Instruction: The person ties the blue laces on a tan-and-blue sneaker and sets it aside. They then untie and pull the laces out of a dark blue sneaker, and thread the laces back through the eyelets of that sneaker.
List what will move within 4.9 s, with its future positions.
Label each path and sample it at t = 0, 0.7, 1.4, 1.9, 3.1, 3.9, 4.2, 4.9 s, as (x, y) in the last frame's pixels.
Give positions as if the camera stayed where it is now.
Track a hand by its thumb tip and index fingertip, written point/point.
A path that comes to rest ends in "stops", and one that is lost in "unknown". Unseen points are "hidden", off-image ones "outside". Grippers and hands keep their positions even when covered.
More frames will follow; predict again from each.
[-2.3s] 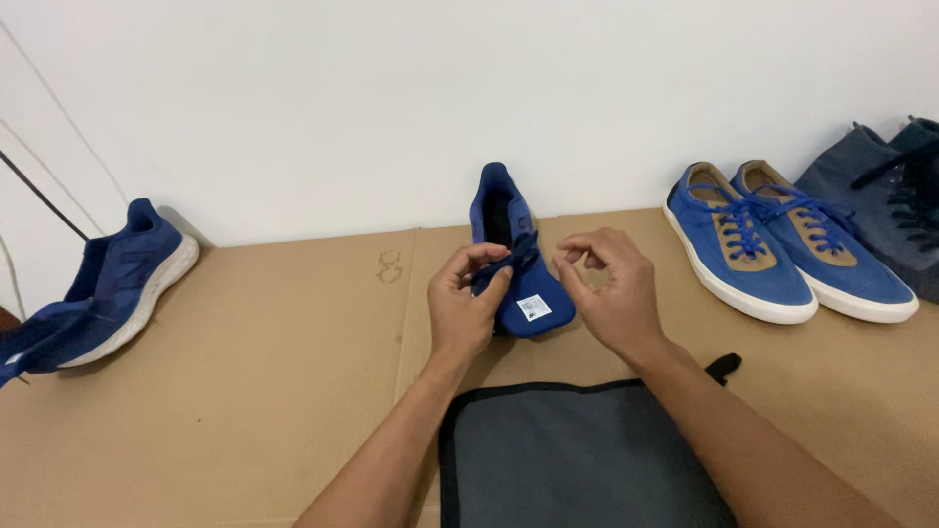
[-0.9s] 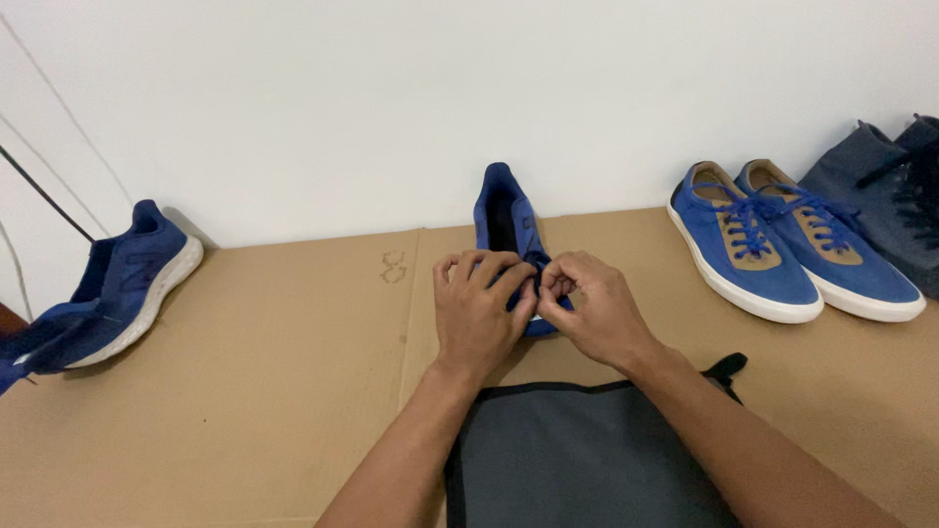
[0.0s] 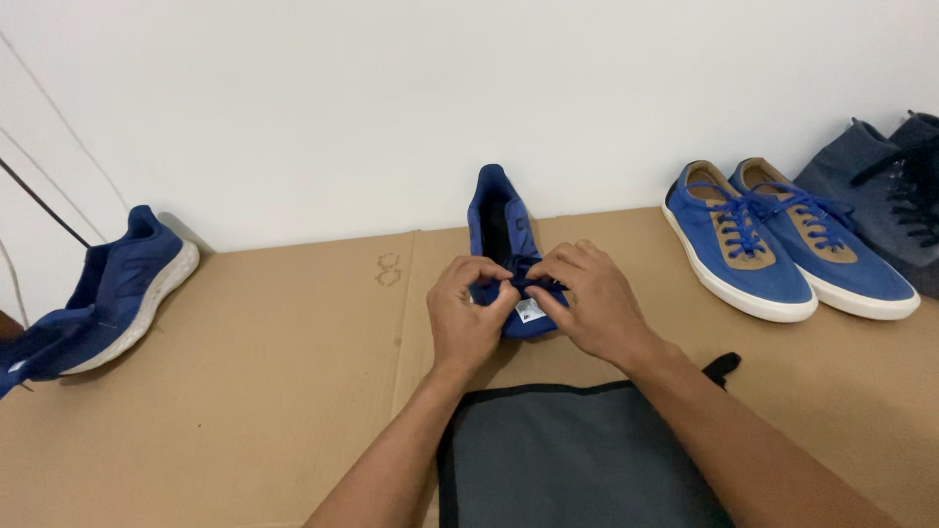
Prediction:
dark blue shoelace: (519, 274) (519, 276) (522, 275) (525, 276) (543, 267) (517, 263) (528, 268) (537, 271)
left hand: (508, 285)/(503, 277) (513, 280)/(511, 286) (517, 280)/(514, 282) (515, 278)/(515, 282) (539, 280)/(538, 266) (519, 270)/(513, 262) (522, 280)/(495, 242) (532, 286)/(528, 271)
right hand: (529, 292)/(531, 276) (526, 296)/(528, 280) (532, 286)/(532, 277) (528, 285)/(532, 272) (549, 269)/(543, 266) (547, 278)/(550, 252) (548, 279)/(546, 261) (544, 279)/(548, 272)

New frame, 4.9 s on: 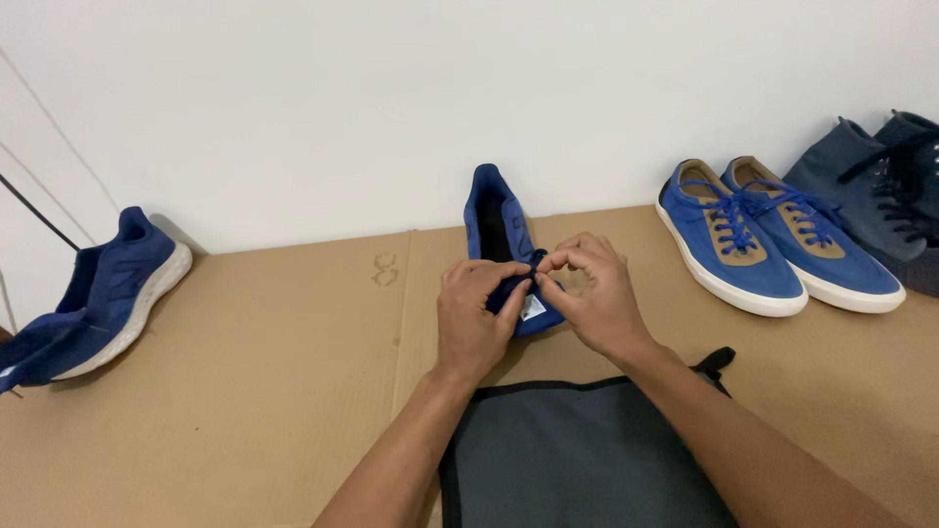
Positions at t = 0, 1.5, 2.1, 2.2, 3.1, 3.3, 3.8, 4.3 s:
dark blue shoelace: (533, 270) (526, 283) (517, 284) (519, 286) (512, 284) (517, 283) (523, 284) (528, 277)
left hand: (528, 285)/(524, 269) (518, 288)/(518, 271) (511, 288)/(503, 277) (513, 291)/(505, 280) (496, 287)/(490, 279) (500, 285)/(492, 277) (499, 288)/(495, 278) (517, 294)/(515, 277)
right hand: (540, 278)/(544, 270) (534, 293)/(538, 285) (531, 304)/(531, 280) (531, 302)/(531, 287) (529, 289)/(527, 294) (546, 277)/(540, 286) (568, 251)/(559, 261) (539, 283)/(538, 267)

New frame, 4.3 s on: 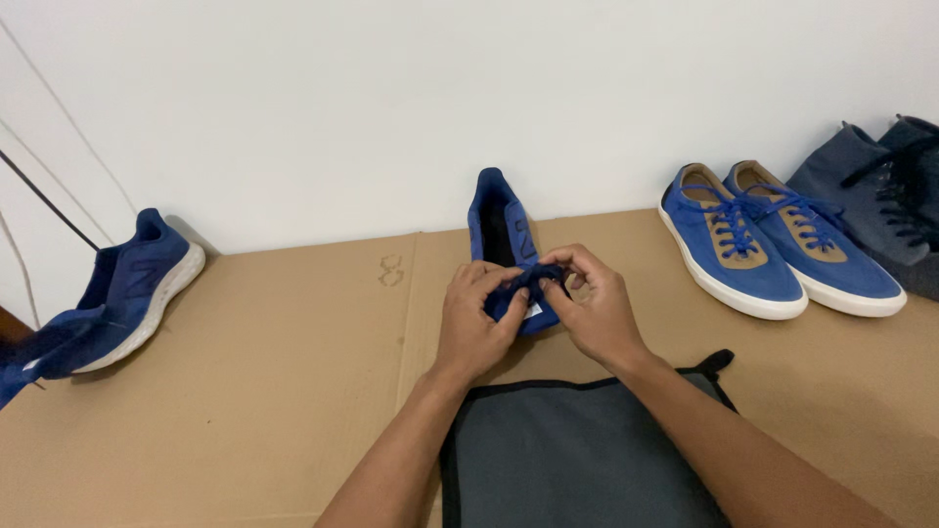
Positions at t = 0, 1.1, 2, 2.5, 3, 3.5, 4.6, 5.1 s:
dark blue shoelace: (533, 277) (529, 271) (512, 266) (518, 272) (521, 272) (526, 270) (518, 278) (518, 273)
left hand: (522, 294)/(520, 277) (527, 291)/(523, 276) (489, 271)/(484, 267) (512, 286)/(504, 274) (513, 278)/(515, 271) (520, 277)/(517, 254) (505, 276)/(507, 257) (498, 265)/(497, 239)
right hand: (543, 284)/(543, 267) (548, 280)/(548, 271) (565, 262)/(560, 263) (537, 287)/(528, 259) (545, 277)/(549, 259) (554, 271)/(549, 268) (545, 282)/(541, 269) (563, 264)/(557, 275)

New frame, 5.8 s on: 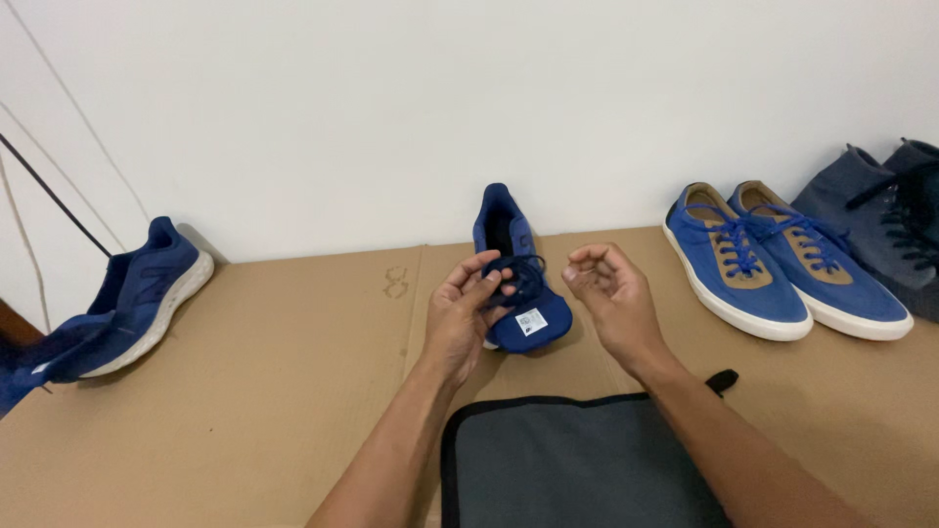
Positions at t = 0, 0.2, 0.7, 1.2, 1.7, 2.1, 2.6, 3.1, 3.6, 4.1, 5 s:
dark blue shoelace: (516, 277) (514, 278) (523, 285) (515, 289) (517, 290) (523, 286) (520, 293) (532, 290) (521, 288) (539, 291) (535, 287)
left hand: (493, 275)/(496, 254) (501, 281)/(498, 254) (508, 286)/(502, 253) (501, 283)/(498, 254) (511, 287)/(512, 262) (503, 287)/(504, 265) (511, 285)/(517, 266) (514, 284)/(522, 269) (511, 286)/(517, 266) (512, 291)/(520, 270) (522, 294)/(518, 259)
right hand: (564, 279)/(567, 268) (532, 311)/(541, 291) (575, 275)/(579, 271) (545, 301)/(542, 291) (543, 296)/(542, 300) (604, 248)/(602, 247) (552, 284)/(544, 273) (576, 274)/(570, 279) (580, 278)/(565, 258) (670, 247)/(678, 234) (557, 295)/(565, 294)

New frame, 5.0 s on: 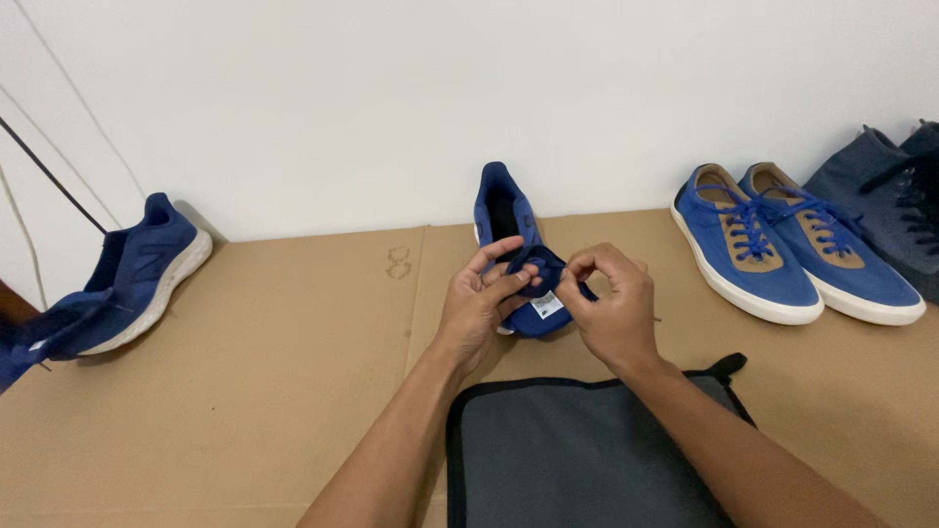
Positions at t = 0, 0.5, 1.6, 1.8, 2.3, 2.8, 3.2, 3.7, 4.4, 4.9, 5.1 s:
dark blue shoelace: (538, 268) (540, 271) (537, 268) (530, 262) (519, 267) (517, 250) (524, 259) (504, 263) (559, 268) (517, 366) (518, 367)
left hand: (525, 275)/(521, 240) (522, 274)/(521, 246) (505, 269)/(509, 245) (498, 263)/(498, 241) (500, 259)/(502, 236) (415, 248)/(409, 240) (368, 257)/(354, 248) (412, 268)/(396, 259) (492, 286)/(481, 258) (500, 317)/(488, 338) (522, 323)/(495, 341)
right hand: (561, 277)/(569, 275) (572, 276)/(567, 247) (668, 234)/(660, 245) (672, 235)/(658, 246) (542, 289)/(542, 262) (607, 243)/(614, 246) (661, 235)/(667, 227) (583, 286)/(565, 260) (623, 251)/(624, 264) (583, 315)/(583, 275) (548, 304)/(545, 290)

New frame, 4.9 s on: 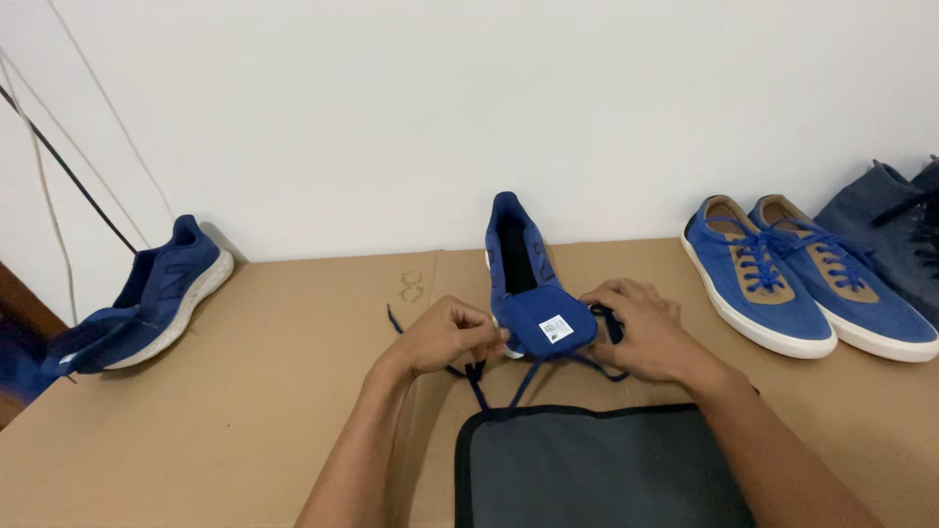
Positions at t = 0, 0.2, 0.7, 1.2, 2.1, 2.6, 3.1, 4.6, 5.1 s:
dark blue running sneaker: (528, 282) (518, 276) (515, 273) (521, 278) (514, 276) stops
left hand: (504, 340)/(492, 360) (526, 346)/(500, 363) (500, 303)/(497, 276) (503, 250)/(504, 216) (499, 272)/(493, 223) (498, 276)/(489, 233) (494, 268)/(485, 238) (470, 240)/(469, 244) (477, 241)/(474, 239)
right hand: (587, 338)/(587, 298) (552, 327)/(549, 313) (532, 312)/(513, 281) (547, 291)/(562, 257) (543, 308)/(525, 263) (530, 257)/(496, 228) (534, 250)/(517, 228) (508, 270)/(495, 261) (521, 227)/(522, 209)

